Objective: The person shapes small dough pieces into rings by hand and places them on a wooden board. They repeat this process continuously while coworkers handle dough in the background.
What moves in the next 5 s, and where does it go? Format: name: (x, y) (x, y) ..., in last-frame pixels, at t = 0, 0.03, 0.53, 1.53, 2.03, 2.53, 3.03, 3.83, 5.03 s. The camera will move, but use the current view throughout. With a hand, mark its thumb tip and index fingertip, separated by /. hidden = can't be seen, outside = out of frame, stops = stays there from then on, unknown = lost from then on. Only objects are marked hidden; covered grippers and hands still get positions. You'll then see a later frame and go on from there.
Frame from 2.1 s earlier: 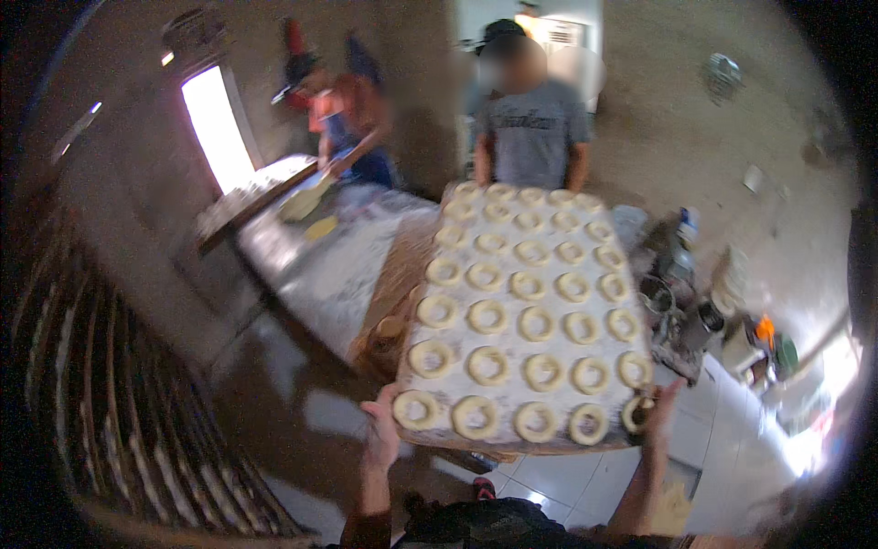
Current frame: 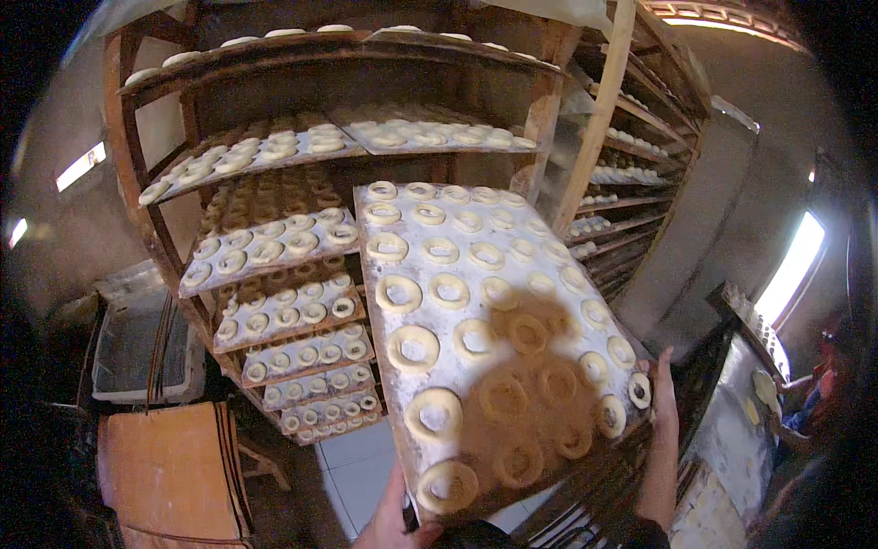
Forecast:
wooden board of dough rings: (487, 323) (484, 314) (450, 246) (430, 228) hidden hidden hidden hidden hidden
small dough piece: hidden hidden hidden hidden hidden hidden (737, 458) (758, 439) (740, 474)
left hand: (442, 513)/(405, 446) (440, 502)/(402, 434) (414, 380)/(386, 332) (350, 288)/(353, 280) (566, 374)/(569, 378) (703, 511)/(710, 507) (725, 451)/(730, 455) (750, 439)/(757, 437) (742, 476)/(738, 483)
right hand: (675, 350)/(637, 368) (667, 340)/(629, 359) (605, 274)/(574, 284) (536, 221)/(525, 218) (558, 390)/(559, 387) (692, 536)/(702, 537) (735, 462)/(736, 469) (754, 445)/(761, 457) (745, 481)/(741, 491)

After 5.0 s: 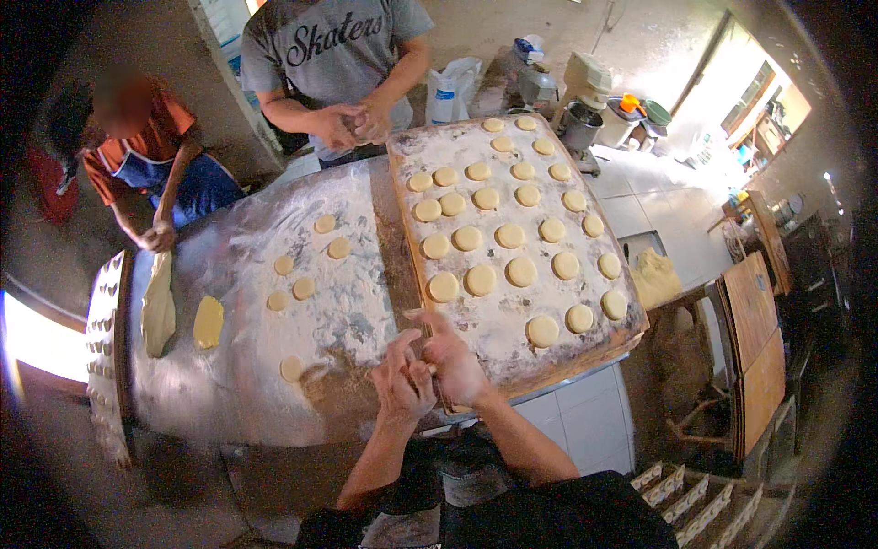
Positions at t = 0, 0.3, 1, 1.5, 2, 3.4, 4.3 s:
small dough piece: (423, 365) (478, 370) (496, 360) (474, 359) stops
small dough piece: (443, 287) (443, 287) (443, 287) (443, 287) (364, 333) (291, 369) (291, 369)
small dough piece: (542, 331) (542, 331) (542, 331) (466, 319) (390, 305) (294, 339) (452, 309)
left hand: (417, 356)/(412, 341) (451, 350)/(450, 344) (477, 331)/(466, 316) (459, 339)/(434, 307) (363, 338)/(355, 315) (280, 330)/(294, 320) (444, 267)/(423, 250)
right hand: (432, 347)/(415, 320) (509, 331)/(469, 325) (497, 322)/(481, 305) (515, 339)/(528, 310) (394, 313)/(393, 291) (292, 339)/(296, 297) (465, 269)/(490, 240)

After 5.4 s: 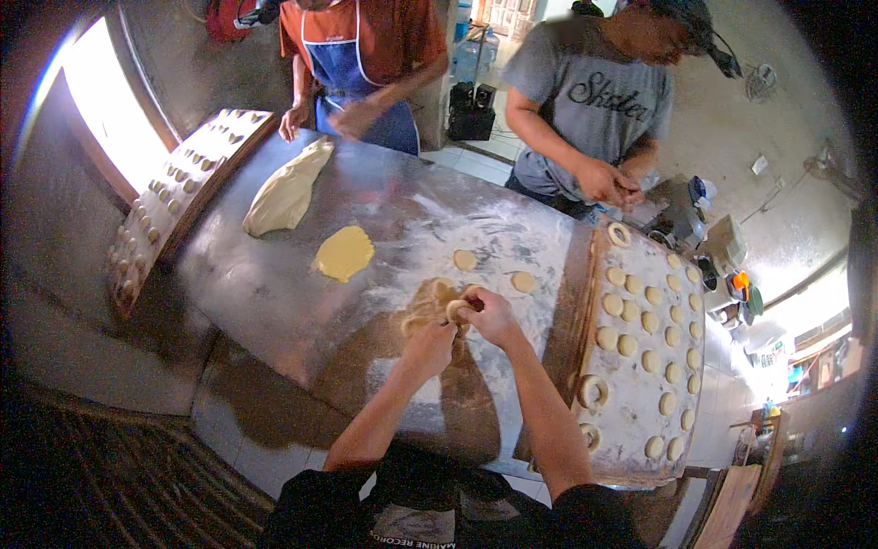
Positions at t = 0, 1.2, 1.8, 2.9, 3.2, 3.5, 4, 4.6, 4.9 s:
small dough piece: (457, 310) (448, 320) (606, 402) (621, 442) (615, 451) stops
small dough piece: (667, 404) (667, 404) (667, 404) (667, 404) (670, 397) (673, 392) (469, 370) (456, 376) (456, 376)
small dough piece: (654, 446) (654, 446) (654, 446) (654, 446) (649, 443) (665, 434) (458, 317) (437, 317) (436, 329)
left hand: (451, 336)/(451, 322) (441, 313)/(447, 308) (587, 386)/(590, 383) (607, 444)/(626, 410) (667, 404)/(666, 395) (668, 405)/(673, 393) (470, 385)/(476, 377) (439, 329)/(432, 319) (436, 332)/(434, 309)
right hand: (466, 315)/(470, 302) (465, 314)/(470, 284) (629, 388)/(609, 371) (615, 443)/(642, 422) (646, 448)/(657, 445) (666, 434)/(679, 421) (467, 320)/(469, 306) (451, 327)/(457, 308) (444, 319)/(455, 288)

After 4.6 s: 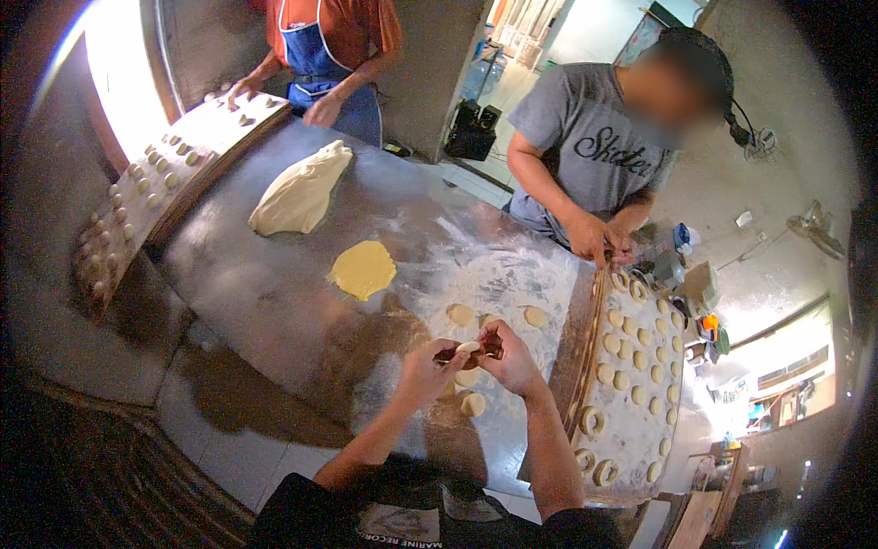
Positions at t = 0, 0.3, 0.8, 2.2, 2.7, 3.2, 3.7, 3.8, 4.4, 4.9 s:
small dough piece: (468, 349) (471, 362) (549, 408) (623, 438) stops
small dough piece: (671, 414) (671, 414) (671, 414) (671, 414) (585, 377) (456, 315) (452, 323) (451, 325) (445, 336) (445, 336)
small dough piece: (664, 446) (664, 446) (664, 446) (664, 446) (665, 468) (495, 337) (492, 344) (490, 342) (528, 367) (636, 469)
left hand: (464, 360)/(455, 348) (464, 363)/(466, 341) (543, 402)/(544, 387) (609, 429)/(623, 397) (665, 443)/(672, 434) (455, 334)/(457, 323) (484, 352)/(482, 342) (485, 350)/(486, 335) (526, 368)/(526, 354) (626, 435)/(621, 434)
right hand: (475, 357)/(482, 339) (471, 351)/(485, 321) (544, 403)/(544, 372) (624, 442)/(642, 424) (654, 460)/(663, 453) (492, 343)/(494, 327) (489, 341)/(497, 320) (490, 325)/(505, 301) (574, 364)/(541, 347) (666, 458)/(645, 432)

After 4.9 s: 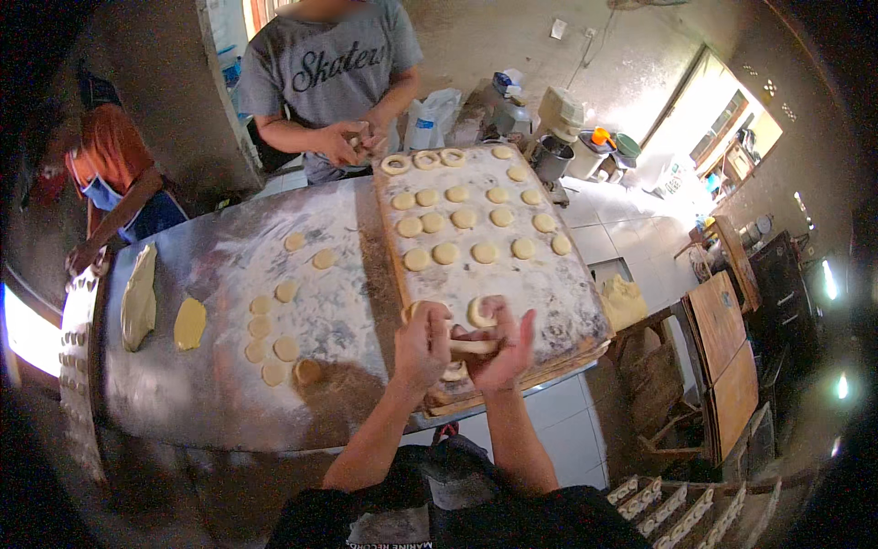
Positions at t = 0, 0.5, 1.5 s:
small dough piece: (471, 346) (548, 345) hidden
left hand: (444, 312)/(446, 313) (561, 299)/(548, 288) (204, 499)/(192, 493)
right hand: (515, 309)/(471, 293) (562, 293)/(569, 288) (200, 460)/(197, 456)

